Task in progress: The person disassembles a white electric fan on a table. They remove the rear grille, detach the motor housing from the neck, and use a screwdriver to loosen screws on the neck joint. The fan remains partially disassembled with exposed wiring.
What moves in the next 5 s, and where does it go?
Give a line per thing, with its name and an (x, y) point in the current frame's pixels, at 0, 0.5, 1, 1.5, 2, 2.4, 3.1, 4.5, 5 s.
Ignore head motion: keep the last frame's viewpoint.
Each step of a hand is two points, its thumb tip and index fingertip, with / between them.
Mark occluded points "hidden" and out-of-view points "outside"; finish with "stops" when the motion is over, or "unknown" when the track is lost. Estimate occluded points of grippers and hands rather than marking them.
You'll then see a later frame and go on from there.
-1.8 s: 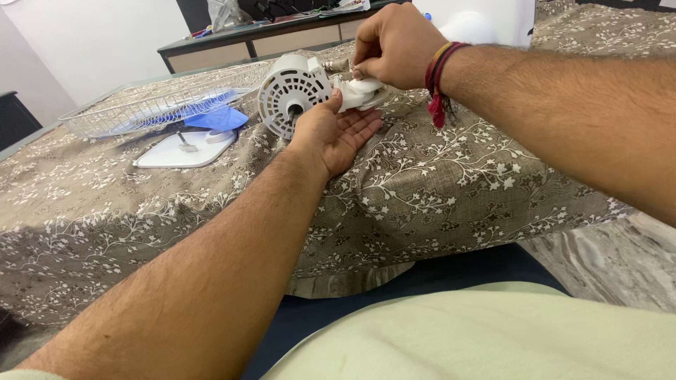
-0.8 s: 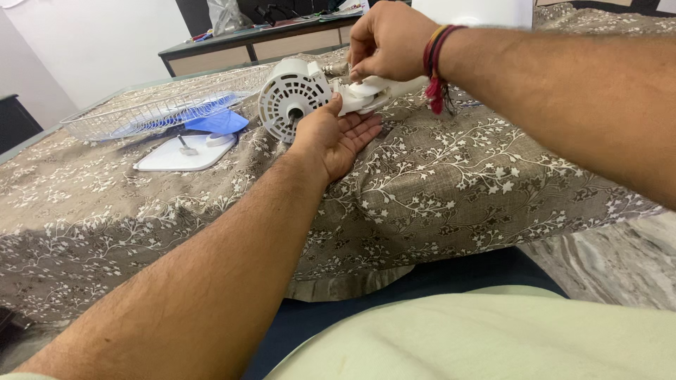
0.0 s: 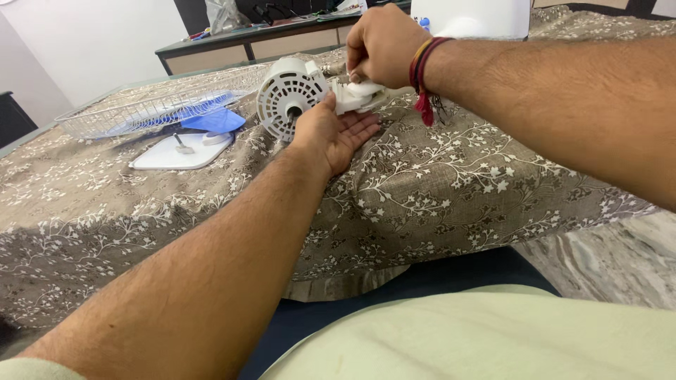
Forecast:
left hand: (327, 94)/(353, 101) (339, 97)/(351, 111) (341, 99)/(354, 109) (344, 103)/(350, 108) (343, 108)/(346, 114) (344, 111)/(346, 114) (341, 103)/(351, 107) (328, 102)/(344, 106) (338, 105)/(346, 108)
right hand: (357, 73)/(355, 71) (357, 76)/(352, 72) (374, 118)/(350, 86) (361, 82)/(355, 76) (420, 124)/(420, 116) (390, 120)/(365, 64) (384, 114)/(360, 78) (377, 112)/(353, 75) (385, 107)/(353, 80)

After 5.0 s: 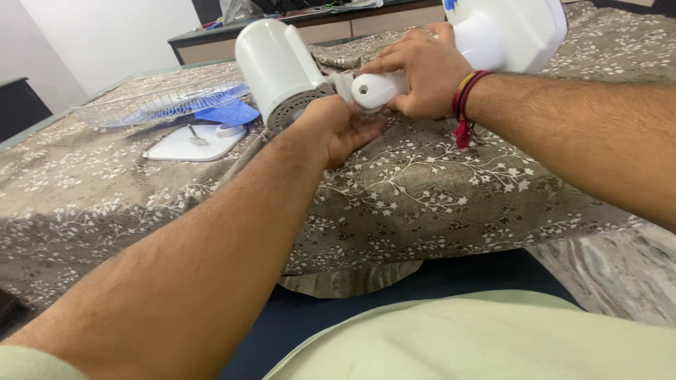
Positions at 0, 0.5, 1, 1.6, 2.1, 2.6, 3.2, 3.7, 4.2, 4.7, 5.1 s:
white electric fan body: (375, 90) (374, 92) (370, 86) (356, 41) (368, 47) (367, 47) (367, 48) (382, 66) (398, 92) (404, 92) (408, 101)
small metal bolt: hidden hidden hidden (444, 126) (444, 126) (444, 126) (444, 126) (444, 126) (444, 126) (439, 124) (433, 135)
left hand: (352, 98)/(359, 102) (343, 89)/(352, 44) (316, 98)/(326, 86) (313, 68)/(311, 53) (356, 66)/(314, 64) (341, 67)/(326, 59) (332, 53)/(329, 46) (347, 67)/(351, 59) (363, 80)/(359, 84) (379, 84)/(371, 85) (381, 97)/(387, 91)
right hand: (399, 103)/(367, 74) (393, 114)/(369, 79) (382, 111)/(370, 67) (376, 59)/(353, 20) (387, 56)/(357, 22) (392, 54)/(356, 23) (389, 57)/(354, 28) (403, 83)/(373, 46) (414, 118)/(388, 78) (452, 127)/(452, 113) (436, 128)/(450, 123)

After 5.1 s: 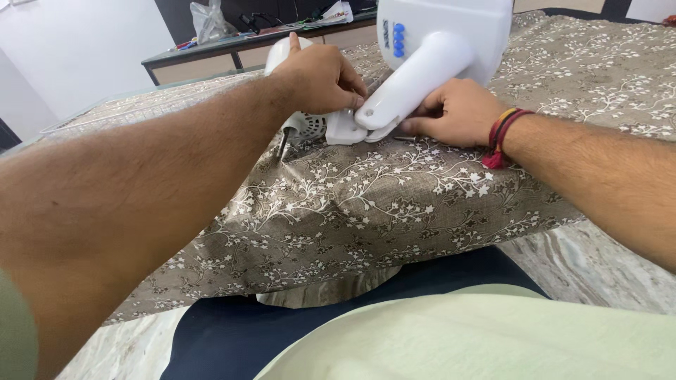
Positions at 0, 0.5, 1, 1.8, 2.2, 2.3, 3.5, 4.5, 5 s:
white electric fan body: (382, 107) (383, 108) (388, 108) (389, 95) (377, 96) (368, 89) (372, 86) (371, 91) (363, 99)
small metal bolt: (406, 137) hidden hidden hidden hidden hidden hidden (355, 86) (357, 89)
left hand: (356, 104)/(362, 98) (340, 73)/(349, 66) (345, 107)/(344, 122) (354, 95)/(367, 112) (347, 103)/(349, 112) (339, 102)/(343, 108) (344, 102)/(352, 109) (345, 104)/(355, 112) (348, 101)/(358, 110)
right hand: (411, 131)/(425, 126) (425, 130)/(422, 127) (422, 113)/(394, 86) (427, 112)/(393, 79) (403, 116)/(397, 77) (394, 109)/(398, 69) (402, 36)/(384, 44) (359, 79)/(364, 81) (353, 104)/(364, 96)

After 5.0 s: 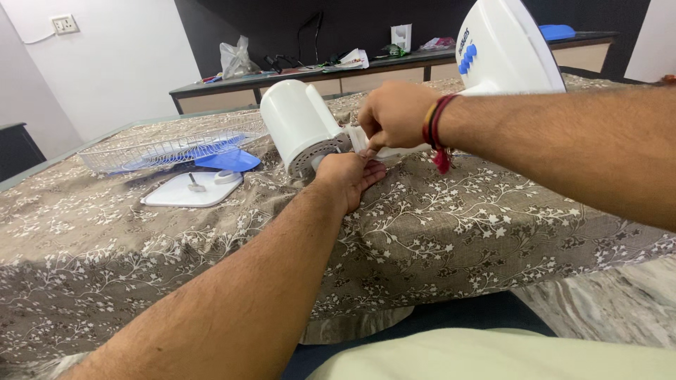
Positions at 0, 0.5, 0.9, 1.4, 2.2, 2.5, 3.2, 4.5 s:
white electric fan body: (380, 146) (381, 145) (390, 139) stops
small blue screwdriver: hidden hidden hidden hidden hidden (416, 143) (383, 134) (388, 106)
right hand: (372, 151)/(383, 144) (372, 139)/(371, 130) (388, 102)/(385, 97) (485, 161)/(475, 148) (453, 174)/(451, 172) (428, 144)/(432, 153) (392, 133)/(393, 133) (383, 114)/(386, 117)

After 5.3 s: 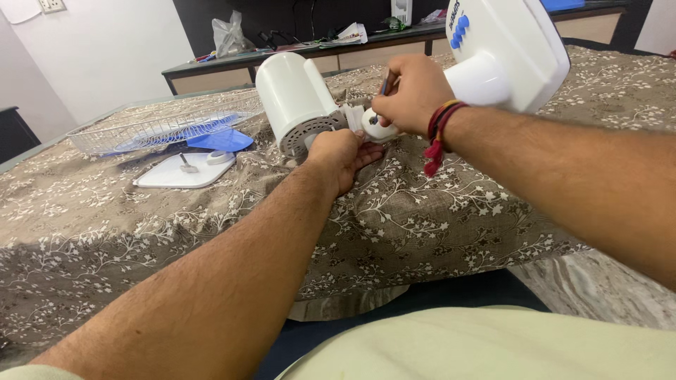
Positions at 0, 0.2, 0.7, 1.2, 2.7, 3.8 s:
small blue screwdriver: (384, 90) (382, 92) (370, 113) (392, 75) (368, 94) (362, 99)
left hand: (357, 129)/(367, 133) (357, 129)/(367, 132) (357, 131)/(367, 135) (357, 130)/(366, 135) (355, 130)/(362, 138) (353, 129)/(362, 119)
right hand: (381, 104)/(389, 100) (374, 101)/(383, 102) (369, 110)/(378, 102) (383, 79)/(387, 84) (360, 94)/(363, 96) (368, 91)/(348, 83)

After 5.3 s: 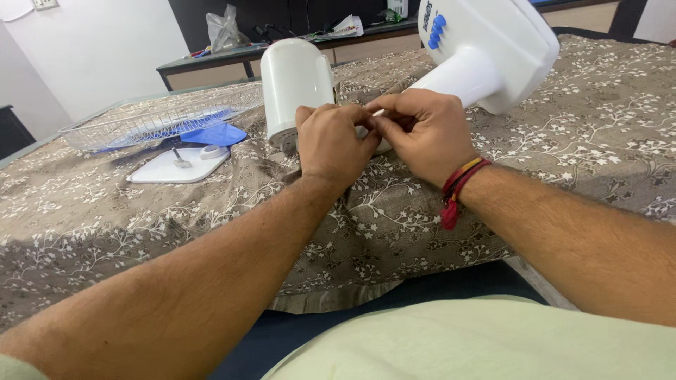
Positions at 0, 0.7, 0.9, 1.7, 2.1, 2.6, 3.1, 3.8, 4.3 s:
left hand: (375, 130)/(369, 124) (371, 129)/(369, 122) (373, 125)/(369, 121) (375, 128)/(369, 125) (371, 128)/(371, 126) (356, 129)/(374, 115) (353, 128)/(372, 116) (353, 127)/(364, 101) (345, 125)/(352, 88)
right hand: (376, 120)/(370, 110) (376, 120)/(363, 97) (374, 111)/(363, 107) (373, 115)/(368, 105) (374, 114)/(363, 102) (379, 102)/(388, 99) (377, 108)/(381, 118) (385, 103)/(387, 109) (392, 116)/(398, 114)

